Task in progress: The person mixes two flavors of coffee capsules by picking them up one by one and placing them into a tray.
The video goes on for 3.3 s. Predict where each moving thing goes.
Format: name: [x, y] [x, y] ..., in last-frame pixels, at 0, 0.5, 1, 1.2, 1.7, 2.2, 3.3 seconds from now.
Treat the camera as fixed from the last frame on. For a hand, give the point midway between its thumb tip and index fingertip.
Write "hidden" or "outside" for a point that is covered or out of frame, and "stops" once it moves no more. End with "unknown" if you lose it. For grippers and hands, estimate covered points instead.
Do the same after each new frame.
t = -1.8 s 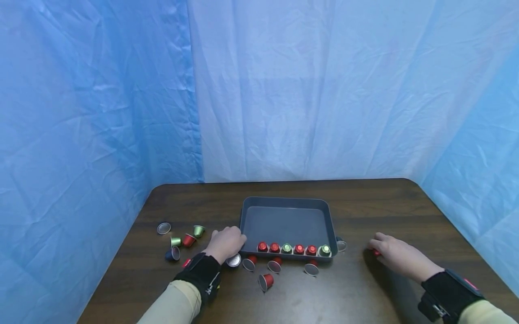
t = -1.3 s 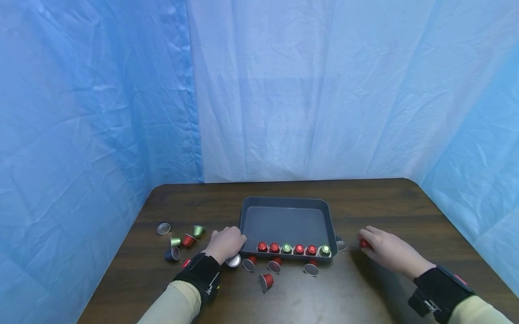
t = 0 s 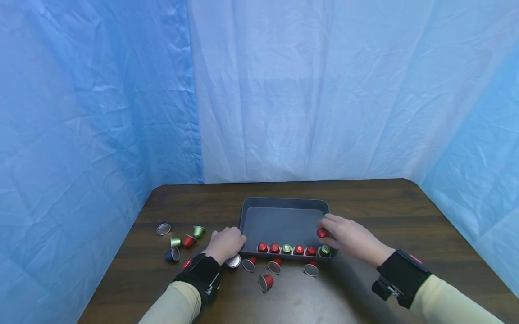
red coffee capsule: [322, 233] [306, 232] [282, 237] [274, 237] [259, 241] [251, 245] [249, 247]
right hand: [316, 237] [300, 237] [277, 239] [268, 241] [255, 243] [248, 246] [249, 249]

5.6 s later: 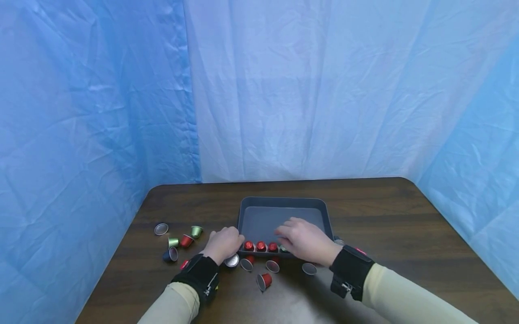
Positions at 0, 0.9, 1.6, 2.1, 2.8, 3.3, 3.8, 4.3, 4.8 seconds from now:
dark blue coffee capsule: [338, 241] [338, 241] [338, 241] [338, 241] [338, 241] [340, 242] [342, 244] [343, 243] [343, 230]
right hand: [274, 239] [300, 234] [327, 227] [335, 230] [330, 234] [330, 241] [331, 246] [334, 246] [332, 231]

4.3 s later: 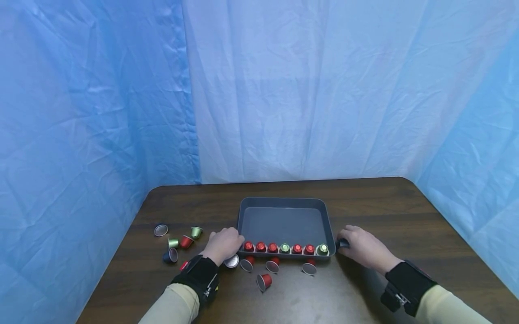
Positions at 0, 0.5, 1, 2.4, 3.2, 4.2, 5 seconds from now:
dark blue coffee capsule: [343, 243] [343, 230] [340, 227] [317, 233] stops
right hand: [334, 246] [332, 231] [330, 228] [311, 235] [310, 239] [316, 221] [325, 229]

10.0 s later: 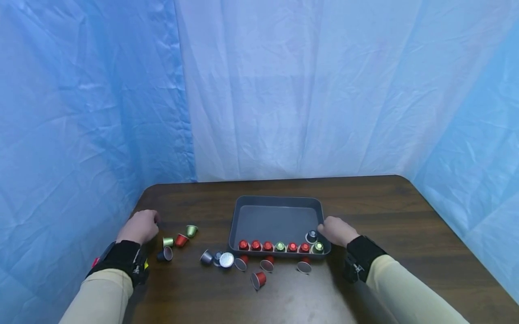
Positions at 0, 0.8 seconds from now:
dark blue coffee capsule: [157, 220] [181, 199]
left hand: [156, 225] [186, 200]

